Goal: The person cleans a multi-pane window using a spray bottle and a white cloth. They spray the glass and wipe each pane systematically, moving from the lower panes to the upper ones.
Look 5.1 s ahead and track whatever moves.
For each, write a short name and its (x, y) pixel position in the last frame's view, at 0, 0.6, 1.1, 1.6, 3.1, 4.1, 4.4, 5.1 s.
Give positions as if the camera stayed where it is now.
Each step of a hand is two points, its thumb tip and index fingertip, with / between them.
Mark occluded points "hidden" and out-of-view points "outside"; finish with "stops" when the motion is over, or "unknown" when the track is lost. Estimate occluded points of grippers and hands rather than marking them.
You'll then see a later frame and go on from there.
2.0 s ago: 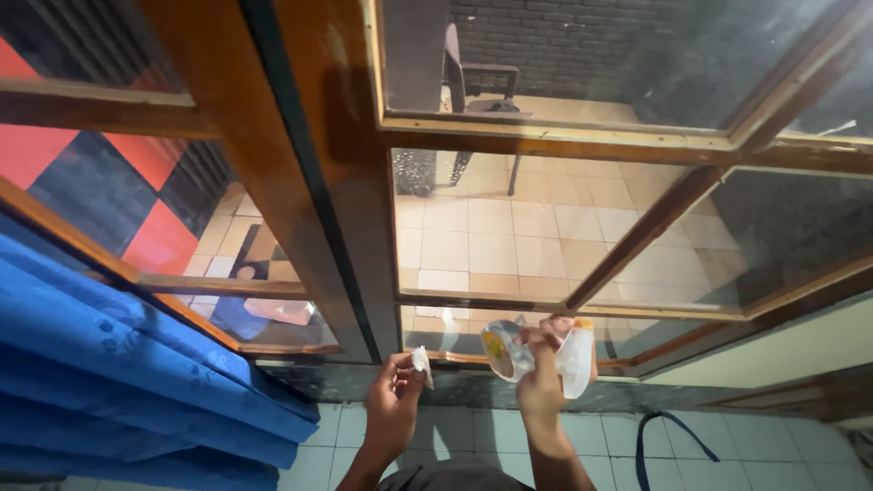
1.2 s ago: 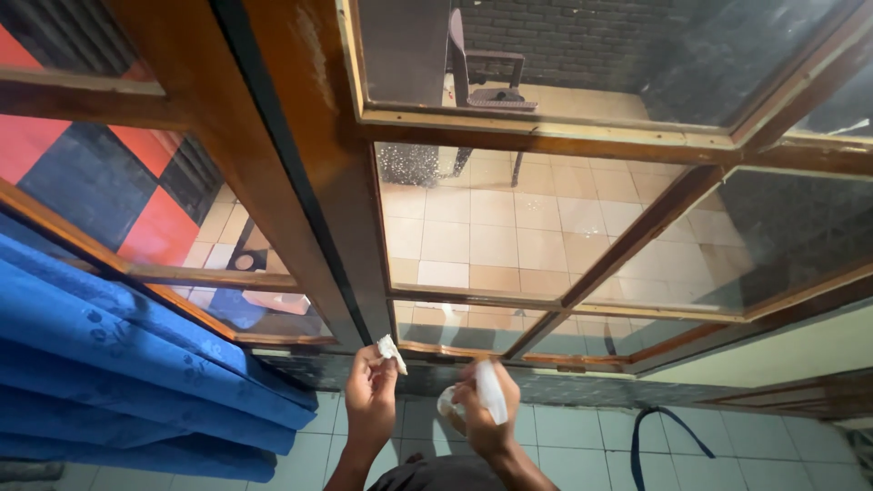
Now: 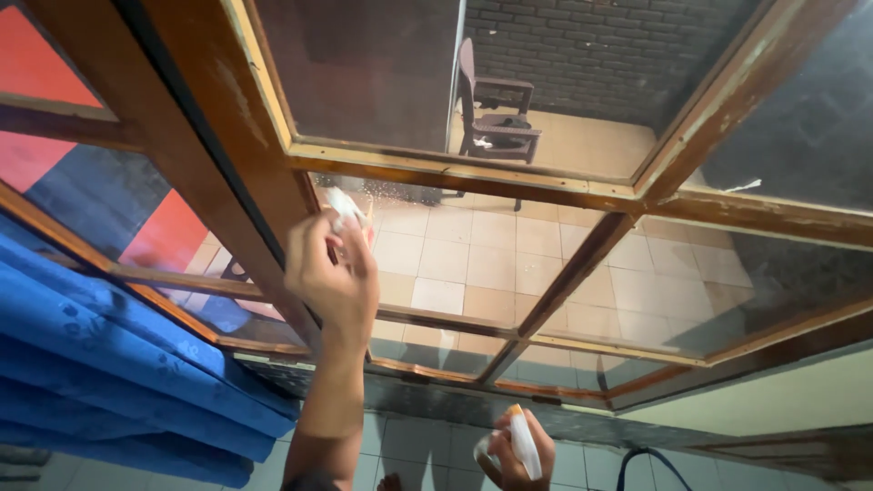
clear spray bottle with orange nozzle: (511, 445) (513, 442) (483, 435) (482, 416) (476, 431) (468, 425) (466, 433) (497, 433)
small white cloth: (344, 206) (597, 225) (326, 192) (579, 247) (334, 234) (352, 269) (376, 272) (439, 273)
left hand: (346, 220)/(343, 216) (582, 230)/(590, 223) (318, 207)/(322, 196) (542, 250)/(557, 249) (329, 241)/(332, 243) (342, 276)/(350, 275) (368, 276)/(374, 275) (425, 276)/(429, 271)
right hand: (496, 432)/(496, 431) (496, 432)/(497, 433) (464, 421)/(467, 425) (467, 411)/(463, 411) (461, 421)/(463, 422) (453, 419)/(453, 414) (451, 423)/(453, 419) (477, 423)/(484, 419)

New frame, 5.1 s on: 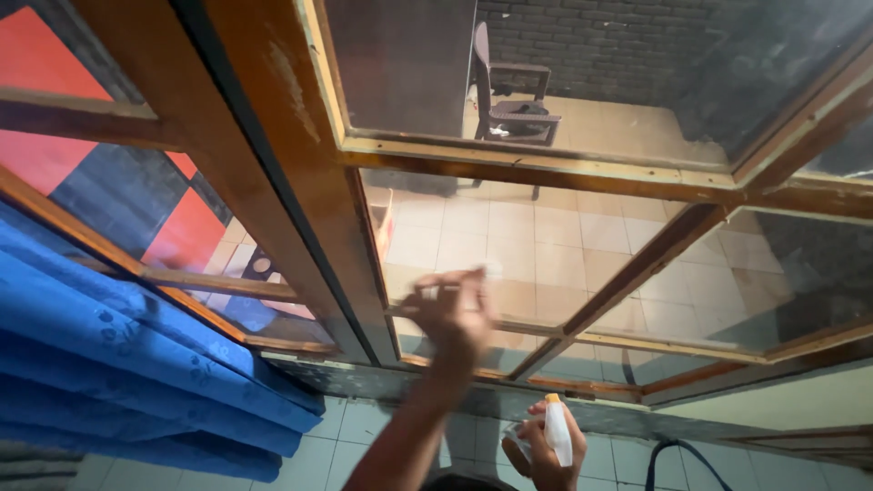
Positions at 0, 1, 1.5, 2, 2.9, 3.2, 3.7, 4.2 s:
clear spray bottle with orange nozzle: (544, 435) (554, 437) (549, 446) (585, 461) (602, 464) (601, 464) (607, 465) (596, 461)
small white cloth: (488, 273) (500, 286) (470, 297) (470, 313) (567, 328) (587, 318) (650, 266) (573, 325)
left hand: (472, 275)/(477, 270) (475, 286)/(493, 285) (464, 300)/(465, 303) (453, 309)/(463, 316) (561, 327)/(568, 329) (578, 312)/(588, 314) (635, 257)/(642, 260) (559, 320)/(578, 326)
right hand: (522, 425)/(529, 421) (538, 427)/(538, 425) (536, 432)/(538, 427) (566, 446)/(568, 437) (583, 454)/(586, 446) (584, 452)/(585, 446) (586, 455)/(589, 444) (578, 451)/(581, 444)

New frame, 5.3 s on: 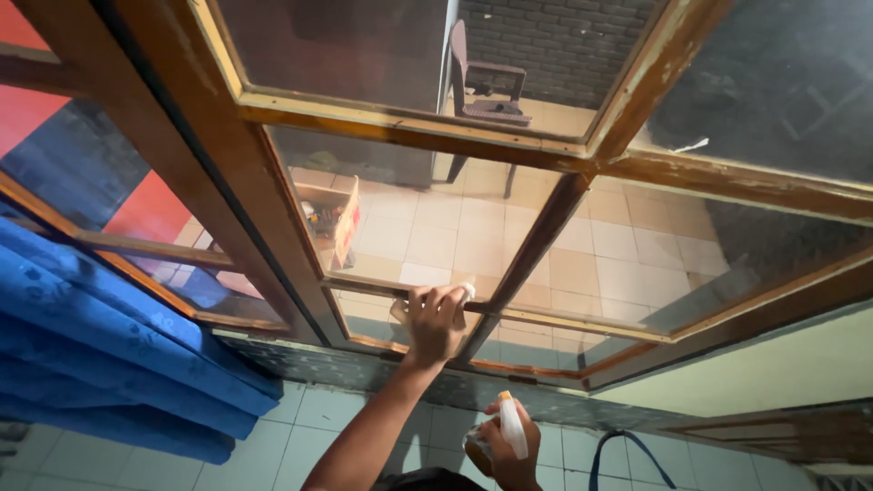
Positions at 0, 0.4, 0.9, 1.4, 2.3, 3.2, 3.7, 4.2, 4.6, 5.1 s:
clear spray bottle with orange nozzle: (501, 431) (494, 428) (489, 421) (468, 421) (438, 422) (424, 419) (434, 418) (419, 420) stops
small white cloth: (467, 291) (511, 179) (443, 293) (482, 177) (444, 172) (404, 171) (374, 287) (380, 163) (380, 283) (349, 167)
left hand: (465, 287)/(464, 291) (478, 180)/(502, 178) (431, 294)/(439, 294) (450, 180)/(469, 178) (424, 171)/(433, 177) (384, 176)/(388, 185) (368, 281)/(371, 286) (362, 167)/(369, 166) (372, 277)/(376, 281) (343, 173)/(339, 172)
right hand: (486, 423)/(487, 419) (480, 420)/(480, 415) (472, 419)/(475, 412) (456, 412)/(456, 410) (426, 412)/(424, 408) (412, 414)/(413, 406) (423, 414)/(423, 406) (406, 417)/(408, 410) stops

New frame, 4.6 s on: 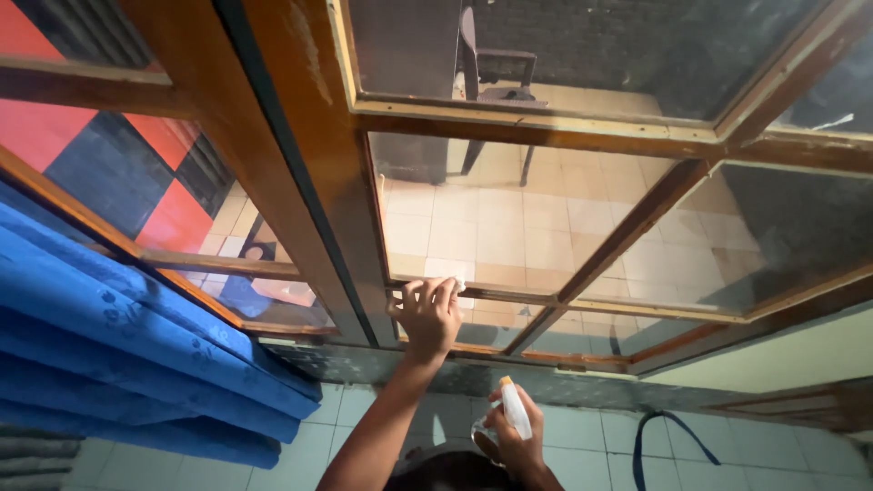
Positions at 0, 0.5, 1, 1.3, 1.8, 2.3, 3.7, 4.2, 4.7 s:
clear spray bottle with orange nozzle: (505, 416) (498, 417) (496, 416) (495, 417) (510, 423) (547, 452) (412, 443) (431, 448) (422, 456)
small white cloth: (458, 285) (454, 171) (427, 256) (412, 156) (405, 286) (396, 199) (455, 385) (666, 178) (652, 180)
left hand: (449, 280)/(454, 284) (445, 177)/(446, 177) (417, 251)/(419, 255) (390, 162)/(403, 159) (396, 286)/(401, 291) (392, 210)/(388, 203) (398, 418)/(424, 416) (427, 478)/(452, 464) (439, 487)/(447, 469)
right hand: (493, 413)/(490, 404) (487, 412)/(486, 406) (482, 408)/(483, 405) (483, 412)/(481, 407) (500, 412)/(502, 402) (530, 443)/(530, 434) (454, 389)/(452, 384) (660, 190)/(665, 197) (647, 190)/(647, 194)

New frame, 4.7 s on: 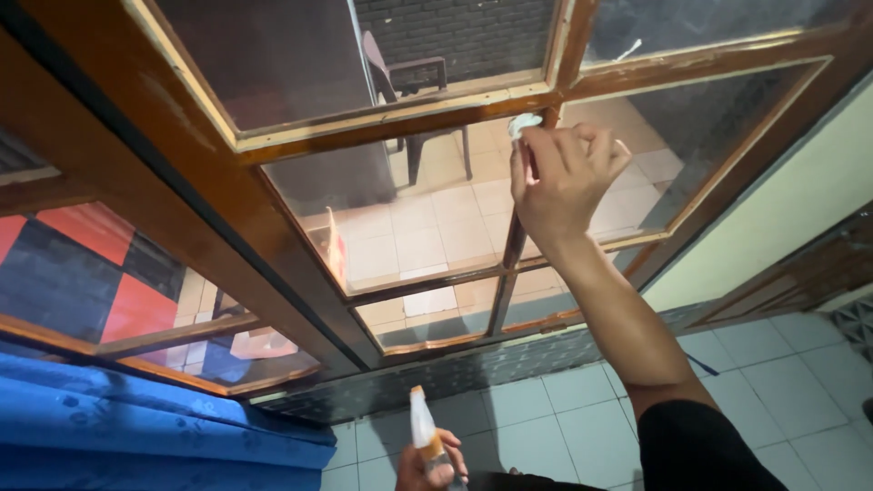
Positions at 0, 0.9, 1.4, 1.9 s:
clear spray bottle with orange nozzle: (430, 441) (426, 446) (414, 453) (409, 459)
small white cloth: (524, 127) (507, 227) (496, 209) (481, 175)
left hand: (452, 462)/(456, 445) (445, 461)/(438, 443) (438, 454)/(434, 421) (430, 442)/(436, 445)
right hand: (524, 136)/(524, 139) (504, 222)/(503, 237) (495, 208)/(497, 224) (480, 180)/(483, 191)

